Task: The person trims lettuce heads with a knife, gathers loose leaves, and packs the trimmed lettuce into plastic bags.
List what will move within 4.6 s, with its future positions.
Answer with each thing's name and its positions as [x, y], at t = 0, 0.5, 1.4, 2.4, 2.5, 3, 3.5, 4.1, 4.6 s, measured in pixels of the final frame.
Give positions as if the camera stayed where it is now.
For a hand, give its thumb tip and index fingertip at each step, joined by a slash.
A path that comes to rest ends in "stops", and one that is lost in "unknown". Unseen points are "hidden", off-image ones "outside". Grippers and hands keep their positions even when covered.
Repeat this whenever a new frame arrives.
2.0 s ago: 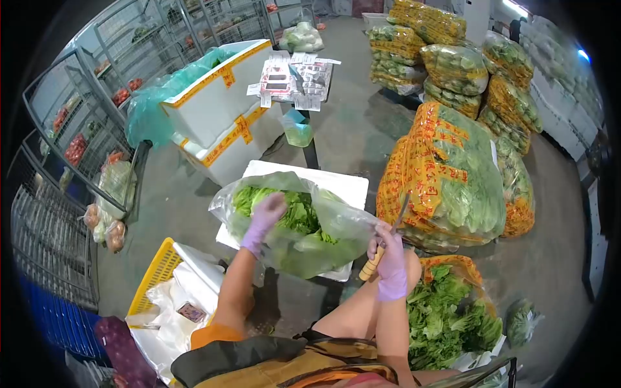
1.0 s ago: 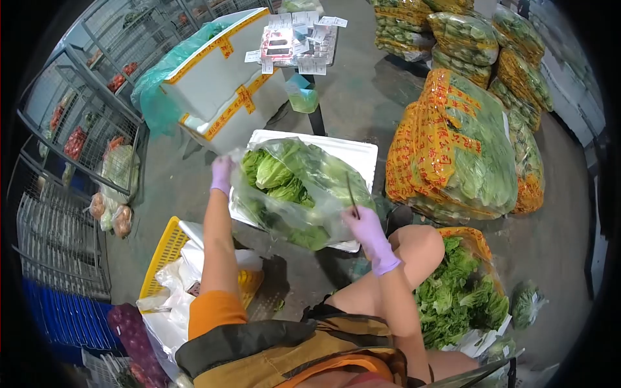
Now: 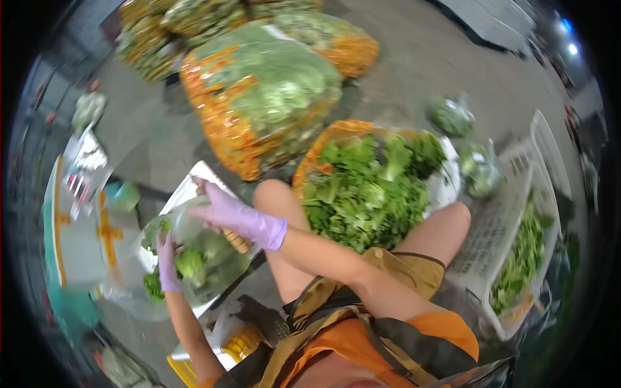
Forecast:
knife with wooden handle: [219, 221] [312, 204] [425, 180] [396, 193] [403, 199] [391, 187] [382, 184] [385, 186] [376, 195]
green lettuce head: hidden [426, 141] [388, 180] [365, 165] [366, 166] [370, 153] [365, 154] [366, 162] [364, 163]
left hand: [172, 233]/[164, 229] [144, 166]/[141, 153] [375, 168]/[390, 177] [350, 171]/[351, 161] [341, 164]/[353, 159] [340, 155]/[351, 154] [364, 171]/[354, 159] [338, 163]/[365, 159] [346, 168]/[360, 172]
right hand: [191, 214]/[195, 183] [420, 139]/[435, 137] [414, 192]/[424, 169] [385, 198]/[390, 194] [392, 196]/[398, 194] [377, 191]/[382, 177] [378, 188]/[387, 180] [374, 191]/[381, 182] [373, 199]/[379, 191]

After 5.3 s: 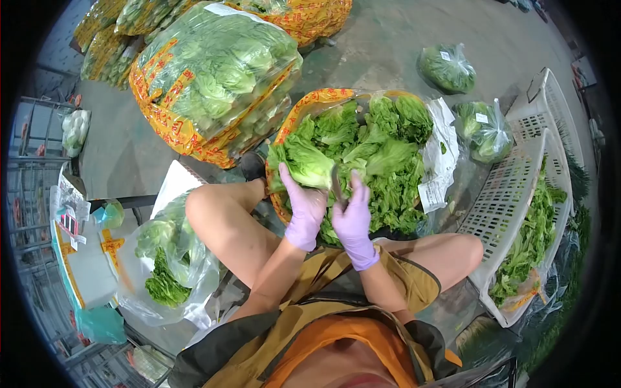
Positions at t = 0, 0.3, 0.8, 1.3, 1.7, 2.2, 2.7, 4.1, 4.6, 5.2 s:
knife with wooden handle: [338, 188] [332, 184] hidden hidden hidden [365, 167] [355, 163] [384, 194] [360, 182] [374, 184]
green lettuce head: [303, 162] [309, 172] [269, 183] [153, 285] [160, 275] [167, 279] stops
green lettuce head: hidden hidden hidden [397, 117] [389, 125] [333, 171] [344, 191] [313, 138] [313, 143] [328, 145]
left hand: [282, 164]/[305, 150] [294, 167]/[314, 159] [248, 189]/[260, 176] [139, 303]/[140, 299] [142, 283]/[147, 276] [343, 197]/[331, 129] [346, 212]/[348, 165] [303, 145]/[311, 133] [272, 144]/[307, 130] [315, 153]/[310, 140]
right hand: [341, 202]/[358, 171] [341, 191]/[357, 162] [369, 162]/[378, 149] [374, 117]/[393, 107] [405, 128]/[406, 118] [345, 201]/[350, 157] [369, 176]/[366, 143] [391, 168]/[400, 156] [334, 179]/[354, 156] [355, 178]/[363, 177]

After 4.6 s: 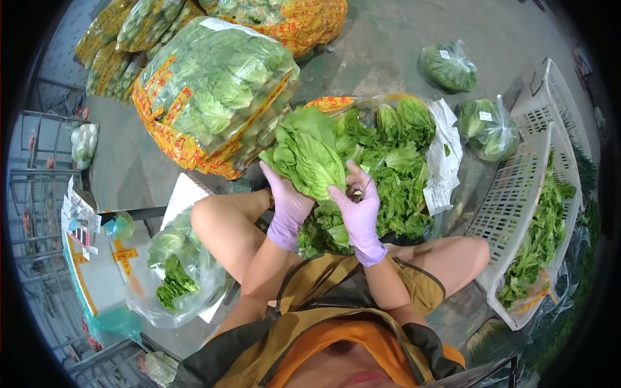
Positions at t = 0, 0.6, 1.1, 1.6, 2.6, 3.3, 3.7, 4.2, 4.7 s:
knife with wooden handle: [355, 192] [368, 194] [382, 163] hidden hidden [403, 174] [379, 190] [355, 206] [372, 205]
green lettuce head: [307, 155] [322, 156] [317, 152] [338, 188] [327, 202] [307, 151] [302, 153] [322, 145] [326, 157]
left hand: [267, 158]/[302, 143] [310, 165]/[306, 152] [318, 173]/[296, 147] [322, 205]/[319, 179] [308, 211]/[308, 178] [294, 162]/[306, 149] [284, 161]/[302, 150] [266, 174]/[292, 152] [301, 193]/[306, 167]
right hand: [329, 191]/[348, 166] [349, 189]/[357, 187] [369, 184]/[393, 144] [382, 158]/[395, 144] [373, 182]/[372, 170] [370, 189]/[396, 159] [358, 197]/[367, 190] [337, 192]/[345, 163] [370, 175]/[368, 174]

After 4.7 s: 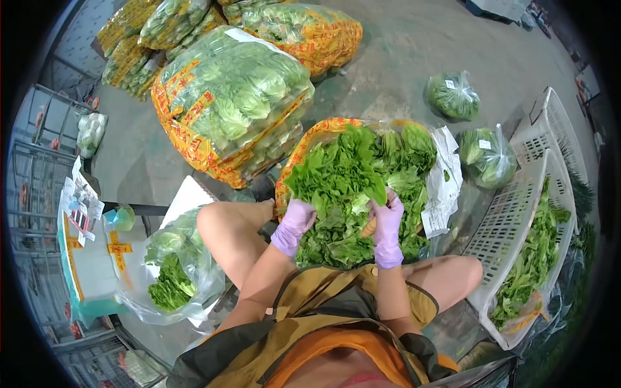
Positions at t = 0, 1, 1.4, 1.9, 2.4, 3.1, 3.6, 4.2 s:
knife with wooden handle: [375, 219] [392, 187] [366, 200] [417, 141] [416, 148] [379, 203] [369, 220] [390, 186]
green lettuce head: [335, 173] [335, 185] [210, 280] [170, 276] [170, 281] stops
green lettuce head: [417, 145] hidden hidden [418, 140] [418, 145] [347, 206] [338, 233] [331, 234]
left hand: [311, 202]/[317, 179] [312, 231]/[301, 190] [185, 306]/[181, 285] [161, 265]/[148, 259] [272, 222]/[264, 194] [347, 229]/[339, 182] [332, 252]/[333, 209] [332, 244]/[330, 201]
right hand: [374, 192]/[372, 190] [384, 169]/[382, 164] [370, 165]/[364, 166] [409, 152]/[427, 140] [420, 158]/[421, 153] [383, 216]/[390, 184] [371, 222]/[364, 192] [385, 201]/[402, 169]

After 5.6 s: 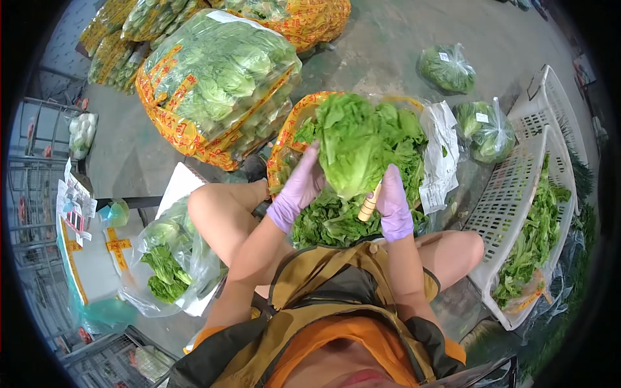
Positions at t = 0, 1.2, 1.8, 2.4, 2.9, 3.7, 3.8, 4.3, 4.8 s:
knife with wooden handle: [373, 198] hidden [408, 185] [360, 151] [378, 147] [404, 143] [389, 146] [370, 190] [352, 227]
green lettuce head: [351, 145] [311, 123] [333, 142] [336, 156] [333, 148] [321, 147] [321, 149] [286, 145] [282, 155]
left hand: [314, 146]/[328, 142] [292, 144]/[309, 134] [289, 147]/[309, 139] [315, 159]/[313, 144] [313, 169]/[306, 140] [297, 151]/[328, 148] [298, 154]/[330, 152] [278, 161]/[308, 155] [287, 171]/[308, 163]
right hand: [388, 159]/[373, 154] [355, 230]/[357, 208] [388, 163]/[392, 152] [359, 165]/[366, 152] [353, 181]/[370, 154] [377, 147]/[389, 133] [365, 153]/[376, 136] [321, 202]/[334, 183] [358, 193]/[349, 180]

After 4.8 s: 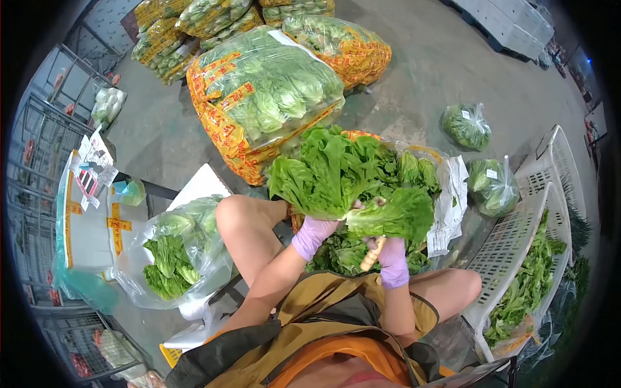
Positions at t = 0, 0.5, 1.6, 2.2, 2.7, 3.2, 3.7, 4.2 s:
knife with wooden handle: [375, 250] hidden [411, 175] hidden hidden [366, 219] [373, 213] [390, 199]
green lettuce head: [325, 177] [245, 218] [163, 262] stops
green lettuce head: [417, 172] hidden [418, 168] [398, 167] [372, 165] [346, 196] [342, 190] [363, 178]
left hand: [331, 190]/[348, 188] [278, 231]/[288, 213] [150, 249]/[148, 249] [216, 200]/[207, 183] [355, 193]/[376, 210] [329, 190]/[354, 185] [331, 196]/[346, 191] [349, 198]/[350, 186]
right hand: [386, 220]/[378, 209] [385, 207]/[389, 196] [405, 185]/[411, 185] [400, 159]/[405, 154] [383, 187]/[410, 166] [371, 230]/[389, 195] [374, 220]/[376, 194] [375, 207]/[380, 191]

